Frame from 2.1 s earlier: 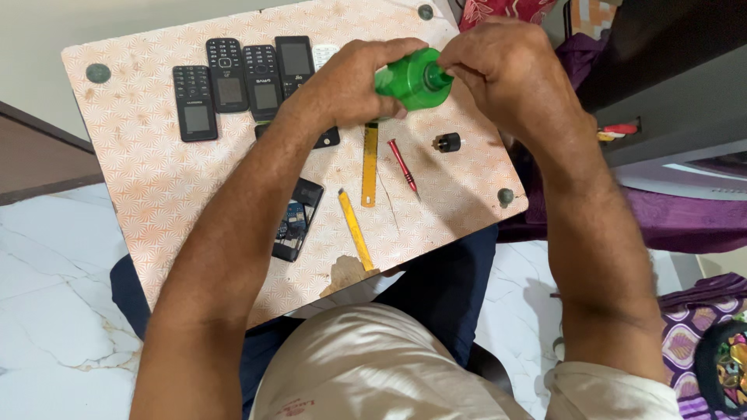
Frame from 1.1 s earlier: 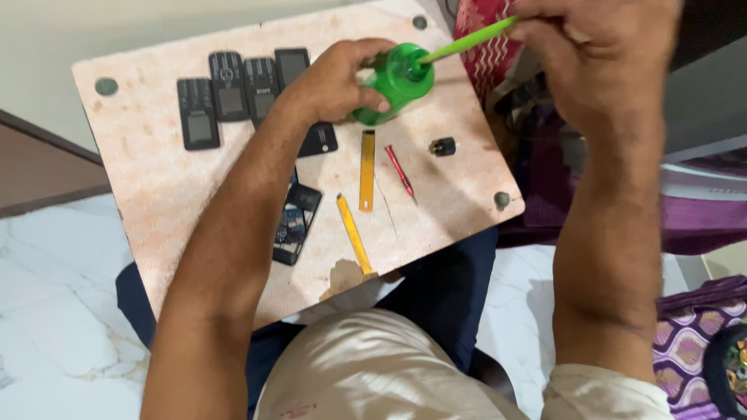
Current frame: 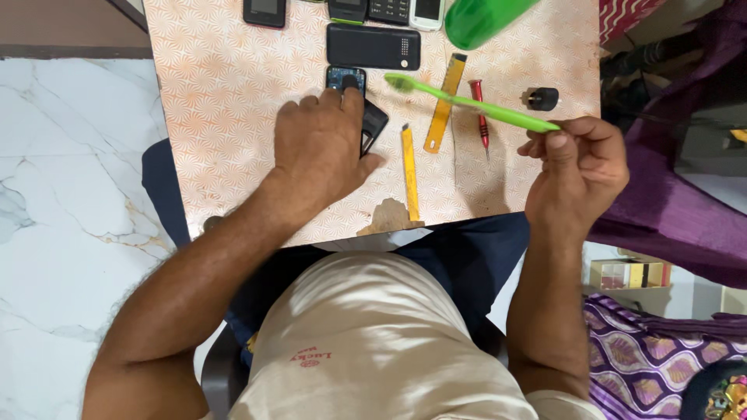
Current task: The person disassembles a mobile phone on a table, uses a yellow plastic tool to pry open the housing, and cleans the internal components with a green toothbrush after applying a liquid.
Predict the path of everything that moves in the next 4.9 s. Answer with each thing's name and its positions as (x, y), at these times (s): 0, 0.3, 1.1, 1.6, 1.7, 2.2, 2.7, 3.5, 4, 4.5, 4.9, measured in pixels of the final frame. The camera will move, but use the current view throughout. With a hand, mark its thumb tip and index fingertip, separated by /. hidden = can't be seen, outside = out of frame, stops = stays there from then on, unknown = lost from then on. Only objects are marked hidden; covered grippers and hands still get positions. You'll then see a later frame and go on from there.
green toothbrush: (473, 104) (471, 113) (386, 124) (405, 107) (408, 108) (441, 94) (407, 108) (400, 120) (408, 120) (429, 135) (383, 121)
black phone housing frame: (370, 126) (368, 104) (318, 72) (322, 86) (324, 90) (319, 88) (318, 94) (319, 88) (302, 89) (328, 111) (307, 88)
left hand: (375, 161)/(341, 106) (370, 135)/(352, 105) (377, 97)/(371, 63) (377, 119)/(379, 91) (375, 118)/(376, 94) (296, 64)/(382, 86) (296, 69)/(384, 98) (295, 71)/(375, 96) (339, 93)/(361, 90) (361, 106)/(356, 106) (343, 103)/(345, 88)
right hand: (558, 124)/(569, 121) (561, 132)/(567, 127) (437, 164)/(435, 152) (443, 147)/(443, 133) (445, 143)/(443, 128) (464, 131)/(467, 120) (442, 141)/(441, 128) (445, 155)/(441, 136) (436, 155)/(437, 136) (470, 160)/(459, 141) (404, 174)/(400, 147)

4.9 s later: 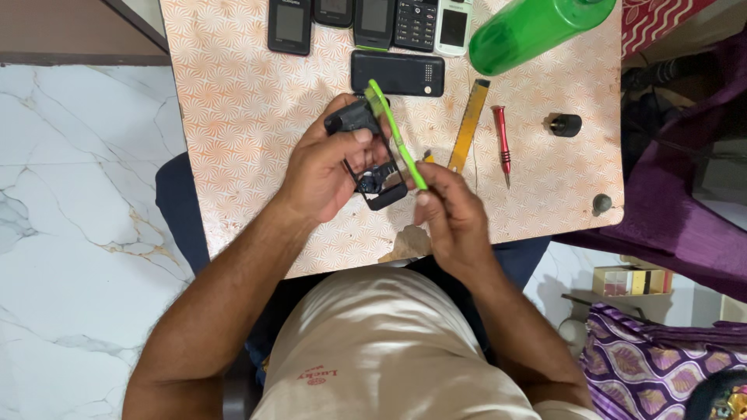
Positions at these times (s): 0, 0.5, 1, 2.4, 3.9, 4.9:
green toothbrush: (402, 146) (426, 158) (423, 152) (419, 163) (441, 149) (432, 145)
left hand: (366, 132)/(369, 116) (394, 154)/(389, 120) (399, 165)/(397, 129) (407, 167)/(402, 130) (402, 169)/(398, 124) (400, 169)/(397, 124)
right hand: (421, 198)/(417, 172) (459, 179)/(455, 165) (460, 174)/(457, 158) (449, 178)/(447, 165) (459, 170)/(467, 155) (462, 163)/(462, 149)

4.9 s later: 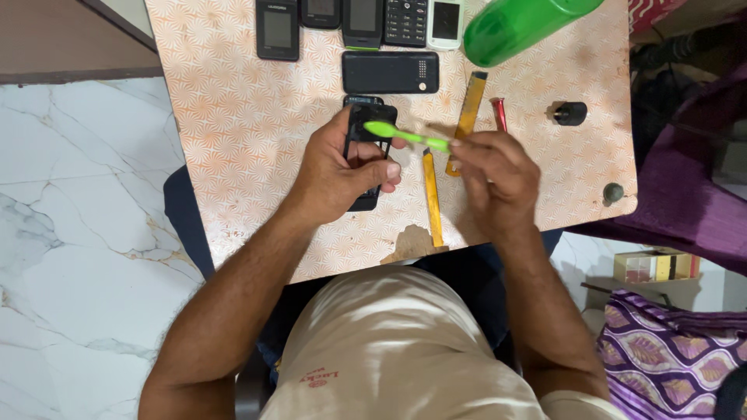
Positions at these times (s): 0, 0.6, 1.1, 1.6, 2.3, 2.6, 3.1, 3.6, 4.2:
green toothbrush: (425, 140) (432, 139) (431, 139) (431, 140) (458, 133) (465, 135) (411, 151) (417, 150) (413, 157)
black phone housing frame: (368, 155) (367, 154) (367, 153) (369, 152) (364, 152) (352, 155) (361, 162) stops
left hand: (394, 167)/(387, 120) (392, 164)/(385, 117) (392, 161)/(385, 117) (393, 159)/(386, 117) (394, 157)/(375, 116) (339, 140)/(391, 101) (355, 149)/(393, 98) (352, 134)/(389, 98) (341, 119)/(395, 104)
right hand: (458, 156)/(455, 143) (457, 154)/(457, 141) (455, 153)/(456, 139) (459, 152)/(457, 142) (472, 150)/(479, 137) (481, 162)/(488, 144) (444, 182)/(442, 165) (449, 179)/(445, 164) (445, 187)/(442, 170)

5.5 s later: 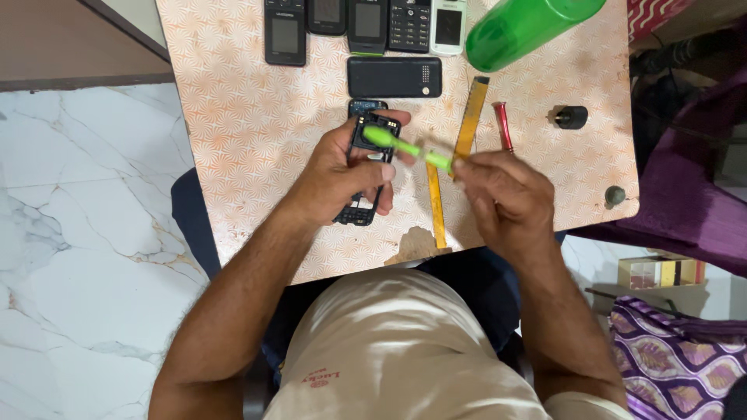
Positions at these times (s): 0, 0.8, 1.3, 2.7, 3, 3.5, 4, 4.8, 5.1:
green toothbrush: (424, 155) (425, 156) (420, 158) (431, 154) (454, 149) (442, 143) (425, 143) (417, 155) (435, 145)
left hand: (389, 173)/(406, 120) (389, 180)/(409, 123) (387, 175)/(405, 118) (388, 182)/(413, 131) (385, 179)/(406, 136) (383, 179)/(404, 123) (393, 182)/(416, 131) stops
right hand: (466, 179)/(457, 162) (462, 179)/(458, 164) (459, 184)/(455, 168) (469, 172)/(462, 167) (485, 173)/(492, 163) (480, 164)/(479, 155) (468, 165)/(464, 153) (454, 172)/(449, 162) (466, 166)/(470, 153)

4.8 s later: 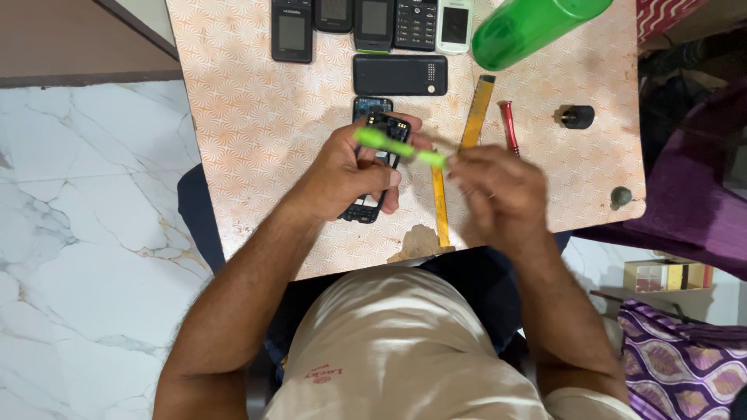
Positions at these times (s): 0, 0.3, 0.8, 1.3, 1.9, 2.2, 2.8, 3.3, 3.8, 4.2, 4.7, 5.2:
green toothbrush: (418, 154) (436, 144) (423, 152) (398, 198) (406, 207) (417, 204) (414, 202) (433, 201) (408, 192) stops
black phone housing frame: (375, 167) (371, 167) (374, 166) (364, 156) (350, 147) (354, 144) (354, 141) (352, 139) (356, 131) stops
left hand: (391, 179)/(412, 128) (391, 180)/(414, 129) (335, 110)/(416, 120) (318, 93)/(404, 110) (326, 98)/(390, 101) (320, 95)/(389, 96) (315, 97)/(385, 87) (318, 98)/(386, 88) (316, 97)/(381, 98) (319, 98)/(383, 90) stops
right hand: (454, 171)/(450, 161) (467, 165)/(471, 153) (454, 168)/(451, 161) (448, 211)/(431, 205) (449, 220)/(438, 212) (453, 214)/(448, 208) (445, 210)/(439, 203) (470, 211)/(469, 200) (453, 199)/(430, 191) (460, 196)/(436, 185) (442, 192)/(439, 186) (444, 190)/(438, 186)

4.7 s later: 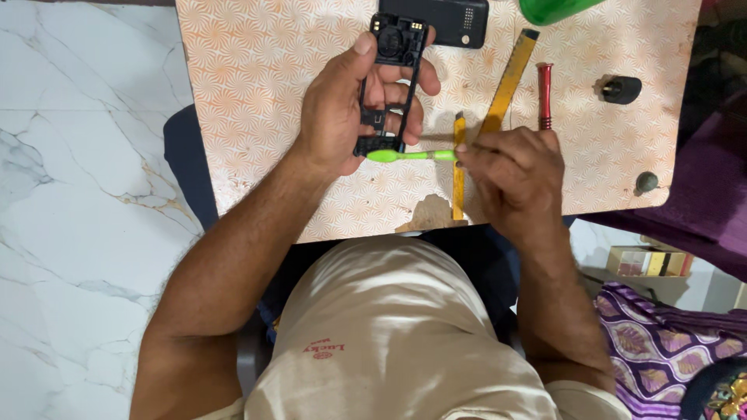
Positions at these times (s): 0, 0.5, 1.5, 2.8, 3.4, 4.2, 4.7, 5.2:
green toothbrush: (431, 155) (433, 155) (445, 148) (388, 170) (394, 156) (374, 164) (371, 153) (395, 156)
black phone housing frame: (391, 86) (388, 86) (389, 81) (344, 66) (324, 50) (323, 45) (323, 51) (315, 46)
left hand: (358, 35)/(428, 39) (355, 34)/(426, 38) (348, 34)/(421, 33) (291, 23)/(372, 10) (262, 12)/outside (269, 14)/outside (266, 15)/outside (253, 14)/outside
right hand: (467, 164)/(469, 156) (470, 162)/(469, 156) (471, 152)/(469, 146) (411, 199)/(408, 179) (406, 190)/(406, 169) (395, 198)/(393, 178) (390, 189)/(388, 161) (411, 188)/(412, 162)

